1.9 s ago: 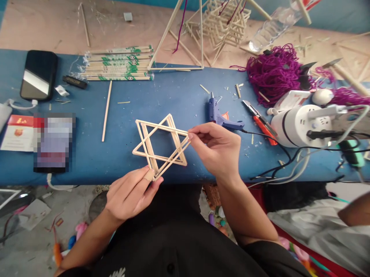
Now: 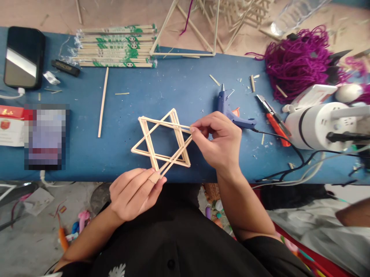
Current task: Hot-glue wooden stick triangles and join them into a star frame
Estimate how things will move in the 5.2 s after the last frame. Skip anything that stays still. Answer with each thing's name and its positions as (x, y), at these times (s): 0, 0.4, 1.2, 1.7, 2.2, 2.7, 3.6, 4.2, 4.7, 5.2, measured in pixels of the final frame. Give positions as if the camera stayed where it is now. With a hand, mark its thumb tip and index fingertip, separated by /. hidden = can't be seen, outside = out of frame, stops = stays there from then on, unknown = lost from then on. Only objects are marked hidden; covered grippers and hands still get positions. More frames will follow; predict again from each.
wooden stick star frame: (162, 142) (162, 142) (162, 142) (163, 142) (163, 140) (148, 149) (151, 148) (149, 149) stops
left hand: (159, 175)/(160, 174) (159, 176)/(160, 174) (158, 174)/(158, 174) (162, 175)/(155, 170) (146, 165)/(142, 162) (118, 145)/(100, 131) (144, 171)/(119, 143) (141, 169)/(131, 156) (138, 166)/(131, 161) (137, 168)/(129, 161)
right hand: (194, 127)/(191, 132) (194, 129)/(192, 133) (194, 131)/(193, 135) (196, 131)/(193, 131) (200, 138)/(190, 141) (170, 195)/(160, 189) (187, 151)/(177, 135) (172, 161)/(164, 144) (172, 160)/(164, 145) (175, 158)/(164, 146)

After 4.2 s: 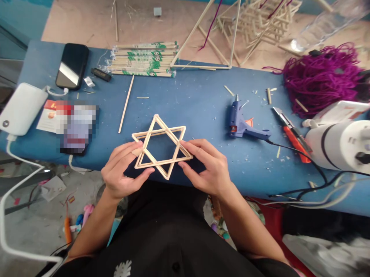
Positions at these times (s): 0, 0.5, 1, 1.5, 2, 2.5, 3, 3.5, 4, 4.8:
left hand: (152, 164)/(146, 150) (150, 162)/(145, 155) (149, 163)/(143, 155) (147, 163)/(144, 158) (149, 163)/(146, 158) (149, 162)/(145, 159) (149, 163)/(144, 158) (147, 164)/(143, 160) stops

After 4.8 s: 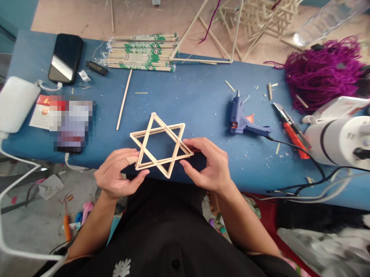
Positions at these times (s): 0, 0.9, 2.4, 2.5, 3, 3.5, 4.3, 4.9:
wooden stick star frame: (161, 145) (160, 145) (170, 148) (170, 148) (168, 148) (169, 140) (167, 142) (169, 148)
left hand: (147, 165)/(141, 159) (142, 166)/(139, 160) (150, 163)/(153, 149) (150, 163)/(153, 149) (147, 157)/(143, 136) (156, 155)/(141, 120) (169, 169)/(158, 143) (172, 172)/(160, 155)
right hand: (183, 160)/(181, 144) (183, 157)/(184, 149) (184, 164)/(185, 146) (183, 164)/(185, 146) (188, 159)/(196, 138) (201, 141)/(201, 128) (207, 138)/(201, 127) (204, 150)/(213, 145)

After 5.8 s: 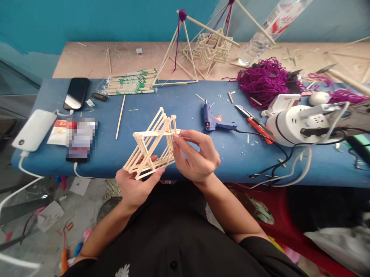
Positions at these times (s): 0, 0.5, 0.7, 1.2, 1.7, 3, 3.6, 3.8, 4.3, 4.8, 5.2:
left hand: (161, 167)/(151, 155) (161, 169)/(151, 156) (161, 168)/(149, 155) (163, 169)/(151, 156) (166, 170)/(154, 158) (164, 170)/(154, 158) (164, 172)/(157, 163) stops
right hand: (177, 141)/(171, 137) (177, 143)/(170, 138) (178, 145)/(171, 142) (183, 140)/(179, 141) (177, 141)/(175, 138) (188, 140)/(183, 142) (182, 143)/(178, 144) (179, 144)/(174, 140) (176, 143)/(172, 139) (178, 143)/(176, 139) (178, 144)/(175, 142)

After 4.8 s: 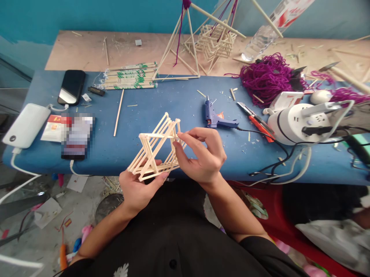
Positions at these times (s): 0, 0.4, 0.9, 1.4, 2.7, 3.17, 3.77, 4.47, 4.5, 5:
wooden stick star frame: (157, 148) (157, 148) (158, 148) (158, 148) (148, 144) (150, 142) (162, 145) (170, 165) (171, 165) (166, 155)
left hand: (166, 171)/(158, 163) (167, 171)/(158, 163) (167, 172)/(160, 163) (166, 169)/(155, 160) (154, 166)/(142, 155) (153, 159)/(143, 149) (163, 166)/(151, 152) (174, 194)/(165, 178) (175, 194)/(165, 177) (174, 178)/(167, 171)
right hand: (179, 140)/(178, 137) (179, 141)/(176, 140) (181, 139)/(177, 139) (190, 139)/(186, 138) (209, 140)/(210, 143) (218, 146)/(219, 150) unknown

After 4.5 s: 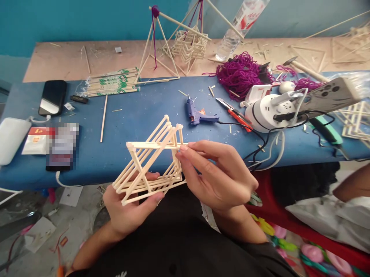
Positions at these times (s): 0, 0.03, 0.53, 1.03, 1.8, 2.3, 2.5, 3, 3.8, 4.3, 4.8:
wooden stick star frame: (153, 162) (154, 162) (149, 154) (145, 147) (145, 148) (148, 151) (153, 153) (149, 155) (148, 156) (151, 153) (151, 153)
left hand: (162, 191)/(152, 176) (162, 190)/(151, 175) (160, 176)/(153, 169) (149, 170)/(136, 161) (148, 174)/(138, 157) (149, 171)/(141, 159) (155, 177)/(145, 162) (157, 177)/(149, 169) (154, 174)/(144, 161) (151, 170)/(144, 158) (151, 174)/(143, 159)
right hand: (183, 154)/(174, 150) (184, 154)/(174, 149) (177, 148)/(170, 148) (188, 147)/(190, 150) (239, 147)/(227, 162) unknown

